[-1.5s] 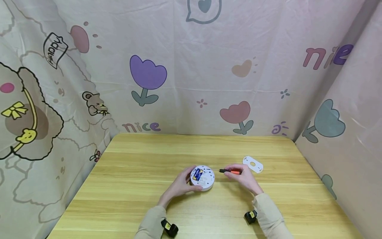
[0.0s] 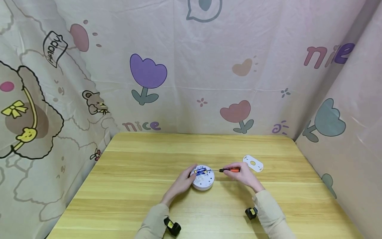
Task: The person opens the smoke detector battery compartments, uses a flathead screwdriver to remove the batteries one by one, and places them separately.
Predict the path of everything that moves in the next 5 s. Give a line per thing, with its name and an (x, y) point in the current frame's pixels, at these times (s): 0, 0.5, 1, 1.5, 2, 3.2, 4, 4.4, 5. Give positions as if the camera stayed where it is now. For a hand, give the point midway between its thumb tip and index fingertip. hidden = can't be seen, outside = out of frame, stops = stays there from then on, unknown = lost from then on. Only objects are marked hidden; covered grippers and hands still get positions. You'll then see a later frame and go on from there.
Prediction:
orange and black screwdriver: (226, 170) (224, 169) (220, 167) (215, 167) (215, 167) (221, 167) (224, 168) (226, 169) (228, 169)
right hand: (220, 173) (219, 171) (216, 170) (213, 170) (213, 169) (218, 169) (221, 171) stops

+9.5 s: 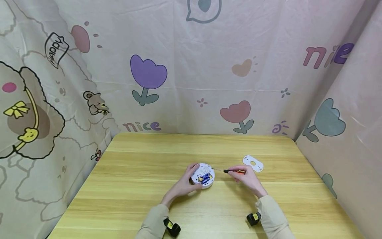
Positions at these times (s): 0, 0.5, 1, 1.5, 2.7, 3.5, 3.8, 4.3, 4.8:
orange and black screwdriver: (229, 171) (230, 173) (230, 174) (229, 174) (224, 174) stops
right hand: (226, 174) (226, 175) (226, 176) (226, 177) (221, 178) (219, 179) (218, 179) (219, 178) (221, 176)

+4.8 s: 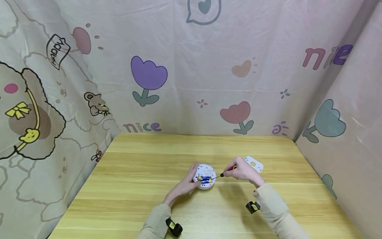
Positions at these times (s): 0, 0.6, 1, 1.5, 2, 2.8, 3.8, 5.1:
orange and black screwdriver: (223, 175) (225, 175) (226, 175) (228, 176) (230, 175) (233, 169) stops
right hand: (221, 177) (223, 177) (225, 177) (227, 178) (228, 177) (232, 172) stops

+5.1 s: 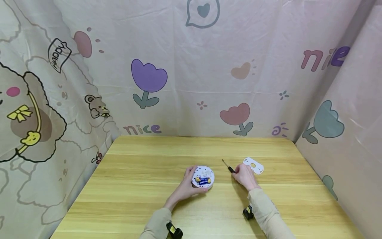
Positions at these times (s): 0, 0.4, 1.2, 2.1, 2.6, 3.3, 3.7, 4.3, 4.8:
right hand: (232, 175) (232, 175) (226, 170) (211, 179) (207, 182) stops

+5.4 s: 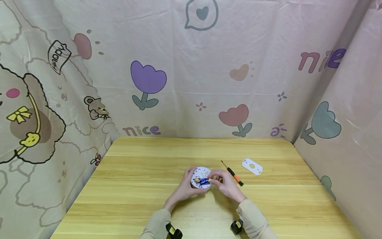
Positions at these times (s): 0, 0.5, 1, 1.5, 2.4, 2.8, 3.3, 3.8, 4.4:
blue and yellow battery: (205, 181) (207, 180) (212, 176) (219, 172) (236, 170) stops
right hand: (205, 183) (207, 181) (213, 177) (220, 174) (239, 171) (240, 173) (239, 176) stops

